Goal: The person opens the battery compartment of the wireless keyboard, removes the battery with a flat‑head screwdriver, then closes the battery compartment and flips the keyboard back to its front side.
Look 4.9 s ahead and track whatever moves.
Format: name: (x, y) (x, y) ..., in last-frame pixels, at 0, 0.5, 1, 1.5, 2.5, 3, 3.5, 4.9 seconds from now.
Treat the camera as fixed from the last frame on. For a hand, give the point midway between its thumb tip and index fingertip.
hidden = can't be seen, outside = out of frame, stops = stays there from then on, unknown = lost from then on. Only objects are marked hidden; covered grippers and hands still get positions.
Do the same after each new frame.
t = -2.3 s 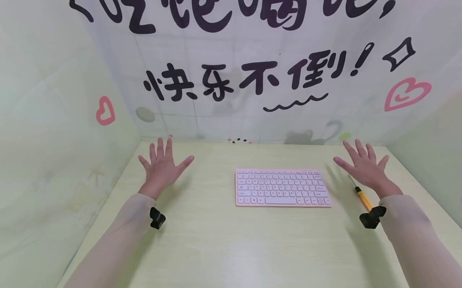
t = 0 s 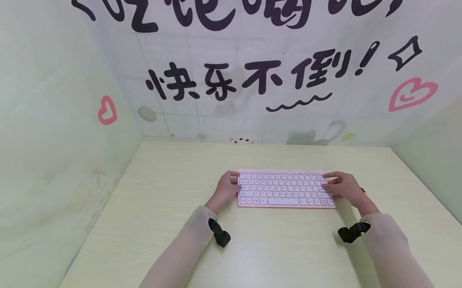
pink wireless keyboard: (285, 189) (285, 186) (286, 185) (285, 183) (282, 179) (280, 175) (276, 171) (267, 164)
left hand: (241, 181) (241, 178) (240, 173) (240, 170) (238, 161) (237, 157) (235, 151) (236, 140)
right hand: (325, 182) (325, 181) (326, 180) (325, 180) (320, 178) (317, 177) (314, 176) (288, 184)

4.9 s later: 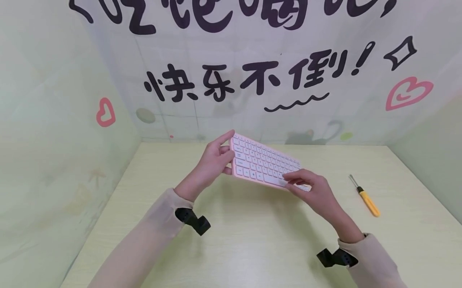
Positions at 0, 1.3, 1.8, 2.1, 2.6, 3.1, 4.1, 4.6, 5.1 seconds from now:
pink wireless keyboard: (266, 164) (268, 157) (272, 154) (273, 151) (275, 148) (281, 149) (283, 141) (290, 134) (296, 128)
left hand: (235, 140) (247, 137) (255, 136) (259, 132) (263, 122) (268, 112) (270, 106) (267, 119) (261, 134)
right hand: (287, 183) (286, 178) (293, 174) (296, 170) (296, 169) (297, 165) (296, 160) (299, 156) (301, 151)

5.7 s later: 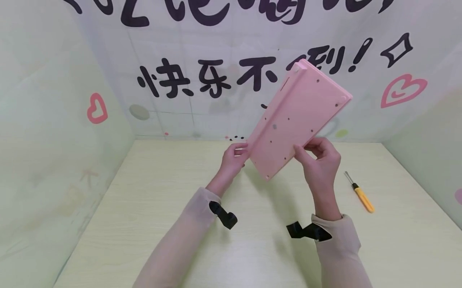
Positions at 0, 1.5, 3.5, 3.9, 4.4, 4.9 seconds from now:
pink wireless keyboard: (297, 121) (302, 128) (294, 176) (294, 187) (293, 193) (292, 195)
left hand: (250, 148) (245, 153) (250, 173) (253, 184) (253, 192) (251, 193)
right hand: (301, 144) (312, 144) unknown

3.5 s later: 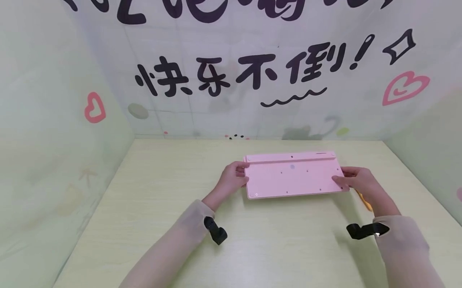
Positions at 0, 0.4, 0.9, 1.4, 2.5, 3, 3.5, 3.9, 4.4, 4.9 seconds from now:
pink wireless keyboard: (294, 175) (294, 187) (293, 193) stops
left hand: (250, 173) (252, 184) (252, 192) (251, 193) (287, 180) (303, 181) (311, 180) (313, 181) stops

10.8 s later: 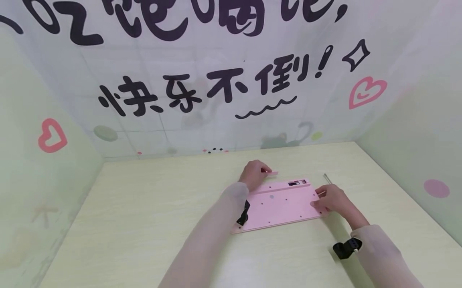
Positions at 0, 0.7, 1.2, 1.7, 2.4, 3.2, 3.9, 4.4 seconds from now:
pink battery cover: (271, 174) (263, 177) stops
yellow-handled screwdriver: (328, 179) (328, 179) (328, 179) (328, 179) (328, 179) (328, 179) (328, 179) (335, 202)
left hand: (272, 173) (262, 176) (260, 176) (262, 181) (262, 189) stops
right hand: (316, 201) (316, 200) (316, 200) (316, 200) (316, 201) (335, 182) unknown

